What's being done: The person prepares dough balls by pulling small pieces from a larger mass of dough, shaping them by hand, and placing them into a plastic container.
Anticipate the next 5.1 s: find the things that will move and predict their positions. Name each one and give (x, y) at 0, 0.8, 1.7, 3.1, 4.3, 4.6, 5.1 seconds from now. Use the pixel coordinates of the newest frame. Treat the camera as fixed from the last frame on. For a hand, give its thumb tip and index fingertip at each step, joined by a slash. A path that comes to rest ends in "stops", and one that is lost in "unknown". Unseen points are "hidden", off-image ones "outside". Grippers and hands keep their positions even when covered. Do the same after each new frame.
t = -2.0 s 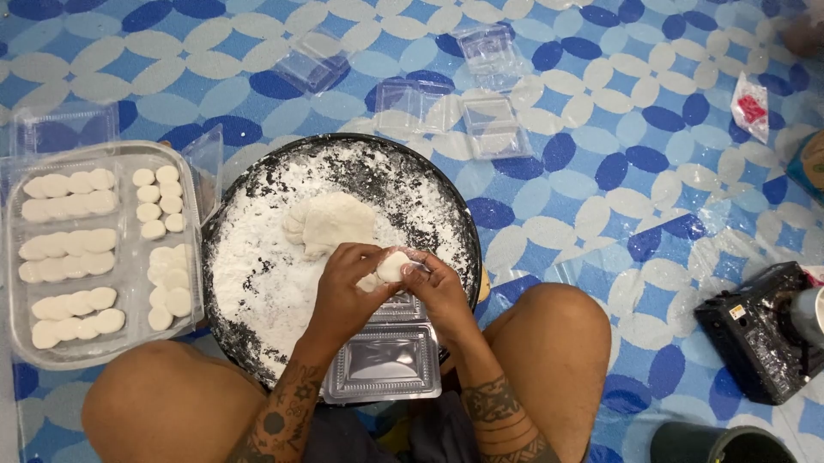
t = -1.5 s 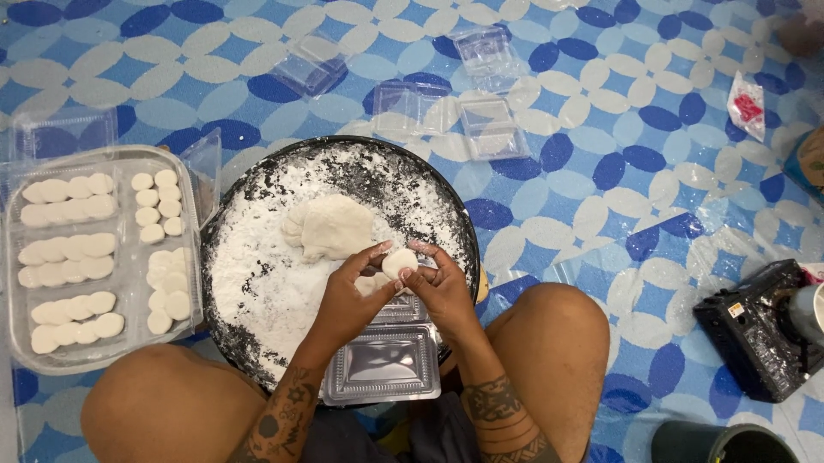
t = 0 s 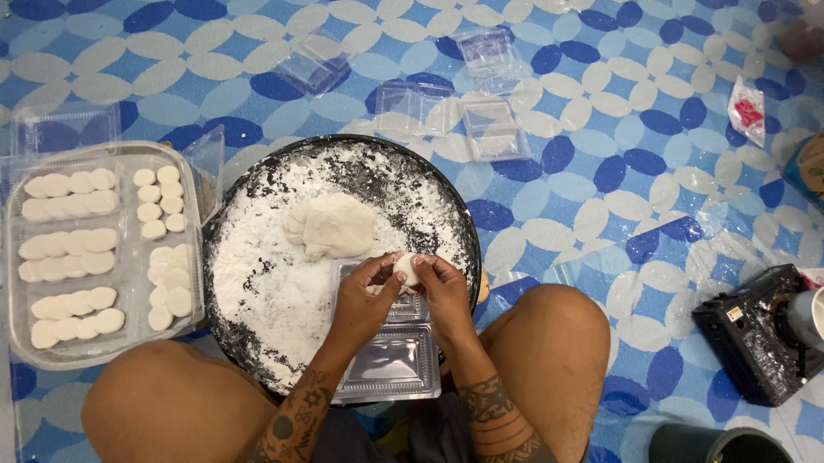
small white dough disc: (407, 269) (393, 259) (405, 265) (394, 273) (401, 265) stops
left hand: (402, 275)/(403, 255) (391, 267)/(386, 248) (412, 298)/(392, 244) (393, 268)/(376, 239) (402, 278)/(389, 253) (397, 276)/(378, 241) (385, 258)/(387, 250)
right hand: (416, 259)/(409, 263) (401, 268)/(405, 252) (410, 263)/(415, 247) (394, 285)/(406, 250) (415, 269)/(421, 236) (416, 269)/(419, 231) (404, 277)/(404, 239)

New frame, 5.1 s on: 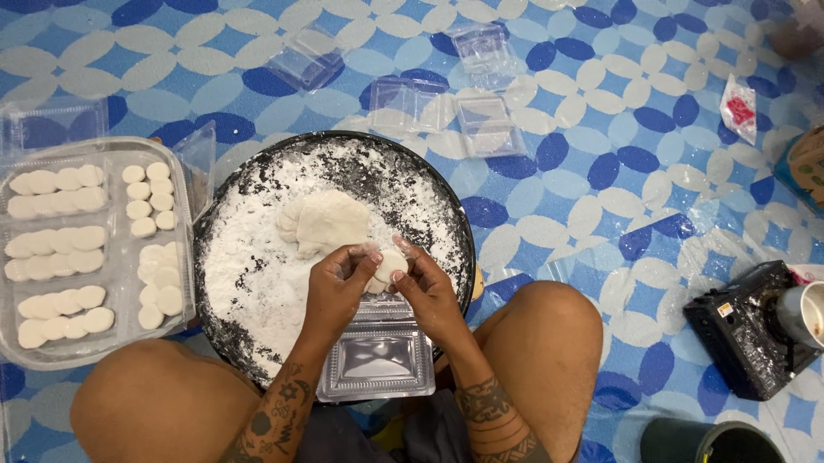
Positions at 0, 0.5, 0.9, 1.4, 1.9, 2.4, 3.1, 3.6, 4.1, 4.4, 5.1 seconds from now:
small white dough disc: (390, 265) (399, 259) (392, 264) (389, 274) (388, 268) (396, 267) (393, 267) (395, 278) (410, 285) (406, 285) (403, 283)
left hand: (379, 257)/(380, 249) (392, 272)/(389, 247) (384, 268)/(373, 240) (385, 275)/(376, 243) (382, 271)/(380, 255) (386, 273)/(383, 265) (386, 276)/(380, 253) (400, 296)/(395, 263) (415, 311)/(410, 264) (399, 286)/(391, 256) (398, 283)/(388, 261)
right hand: (397, 275)/(397, 238) (406, 265)/(406, 236) (396, 271)/(404, 248) (403, 265)/(394, 262) (393, 272)/(391, 256) (405, 265)/(407, 249) (394, 273)/(395, 258) (395, 285)/(396, 266) (410, 285)/(409, 267) stops

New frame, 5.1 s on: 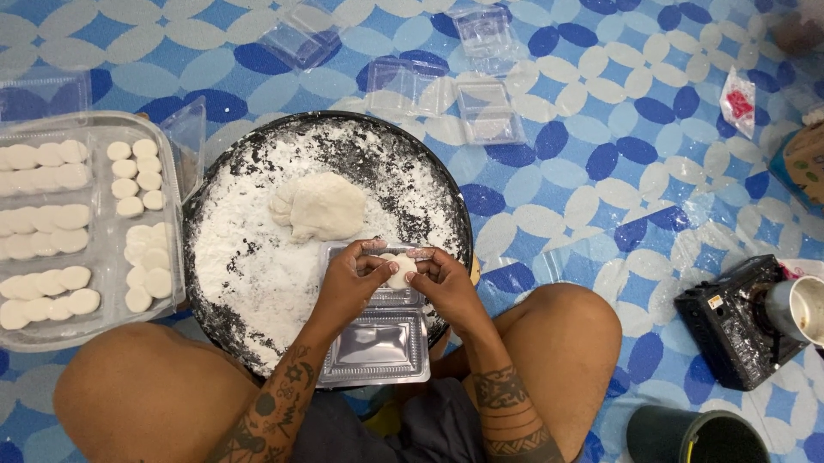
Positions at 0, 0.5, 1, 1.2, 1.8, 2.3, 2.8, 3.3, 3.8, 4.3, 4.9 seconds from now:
small white dough disc: (400, 270) (402, 284) (405, 288) (405, 288) (405, 288) (394, 297) (308, 317) (263, 327) (224, 311) stops
clear plastic clamshell container: (373, 311) (373, 311) (373, 311) (373, 311) (373, 312) (363, 319) (260, 324) (215, 317) (179, 277) (187, 280) (187, 280)
left hand: (395, 269)/(385, 247) (394, 285)/(386, 273) (397, 296)/(395, 294) (391, 287)/(388, 281) (335, 275)/(323, 256) (325, 278)/(318, 256) (255, 266)/(256, 238) (232, 261)/(253, 232) (237, 226)/(257, 221) (286, 223)/(268, 188) (301, 227)/(299, 197)
right hand: (407, 277)/(405, 255) (409, 288)/(412, 273) (411, 290)/(421, 277) (415, 279)/(429, 270) (418, 276)/(420, 292) (399, 284)/(408, 282) (322, 310)/(334, 308) (285, 344)/(282, 340) (263, 321)/(263, 330) (324, 232)/(351, 189) (318, 218)/(336, 194)

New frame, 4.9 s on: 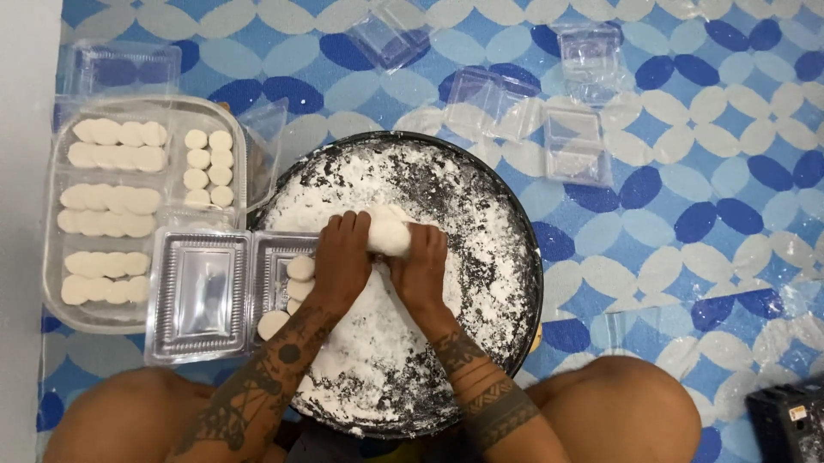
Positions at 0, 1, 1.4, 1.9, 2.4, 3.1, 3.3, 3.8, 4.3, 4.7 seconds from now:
large mass of white dough: (385, 233) (446, 326) (433, 321) (433, 299) (432, 304) (434, 305) (435, 314) (451, 324) (447, 348) (446, 355)
left hand: (361, 254)/(365, 224) (417, 349)/(434, 285) (423, 343)/(420, 299) (446, 313)/(428, 283) (432, 272)/(419, 283) (423, 255)/(413, 288) (426, 256)/(420, 276) (454, 298)/(435, 303) (442, 327)/(439, 316) (397, 303)/(425, 292)
right hand: (381, 251)/(404, 229) (443, 342)/(465, 301) (412, 393)/(456, 305) (424, 335)/(441, 297) (419, 333)/(438, 294) (441, 290)/(452, 296) (438, 290)/(449, 295) (514, 270)/(471, 286) (501, 324)/(453, 326) (505, 390)/(468, 391)

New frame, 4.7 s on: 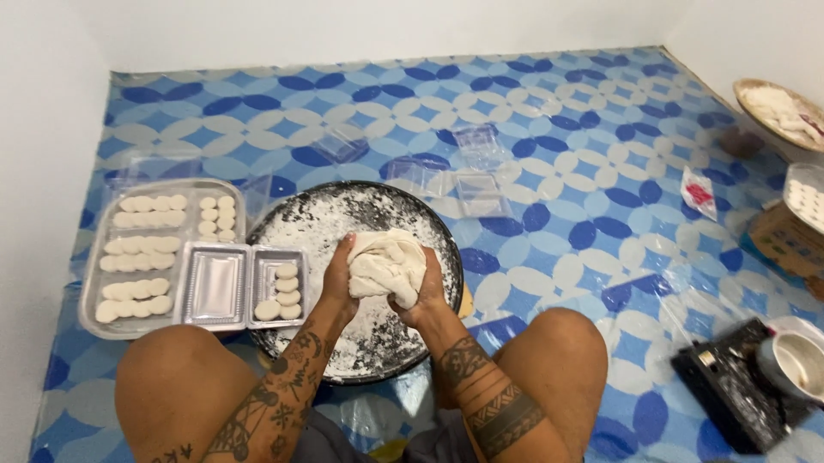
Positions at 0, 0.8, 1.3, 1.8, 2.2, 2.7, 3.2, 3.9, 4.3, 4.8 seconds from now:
large mass of white dough: (386, 265) (389, 250) (410, 249) (384, 261) (391, 261) (398, 241) (389, 253) (396, 259) stops
left hand: (351, 234)/(370, 239) (390, 273)/(371, 256) (395, 258)/(377, 248) (386, 244)/(367, 258) (390, 234)/(380, 239) (404, 243)/(381, 236) (315, 251)/(289, 245) (271, 277)/(264, 269) (263, 275)/(256, 263) (365, 276)/(355, 263)
right hand: (412, 245)/(394, 256) (380, 256)/(410, 228) (413, 240)/(424, 242) (408, 235)/(378, 237) (416, 242)/(389, 247) (409, 218)/(407, 244) (387, 237)/(430, 235) (321, 292)/(327, 283) (321, 289)/(320, 285) (389, 265)/(392, 252)

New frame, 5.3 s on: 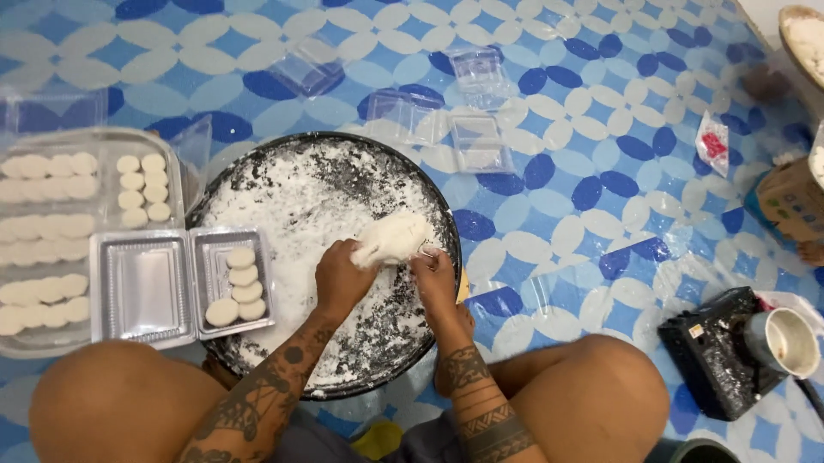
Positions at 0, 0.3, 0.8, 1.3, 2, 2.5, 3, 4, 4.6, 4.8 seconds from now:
small white dough disc: (221, 313) (221, 313) (221, 313) (221, 313) (221, 313) (221, 313) (221, 313) (233, 296) (221, 291) (183, 278)
clear plastic clamshell container: (184, 286) (184, 286) (184, 286) (184, 286) (184, 286) (184, 286) (184, 286) (188, 276) (173, 260) (134, 243)
large mass of white dough: (393, 239) (391, 246) (384, 259) (385, 280) (363, 282) stops
left hand: (379, 263)/(360, 250) (374, 262)/(375, 257) (361, 268)/(351, 236) (395, 278)/(368, 267) (347, 263)/(331, 268) (353, 289)/(334, 278) (291, 291)/(296, 300) (250, 309)/(255, 314) (231, 301)/(226, 306) (193, 285)/(189, 287)
right hand: (410, 264)/(425, 254) (430, 232)/(419, 245) (425, 241)/(408, 247) (418, 253)/(389, 250) (391, 261)/(376, 274) (377, 257)/(415, 278) (371, 272)/(419, 259) (346, 284)/(365, 261) (352, 282)/(371, 259) (357, 278)/(375, 256)

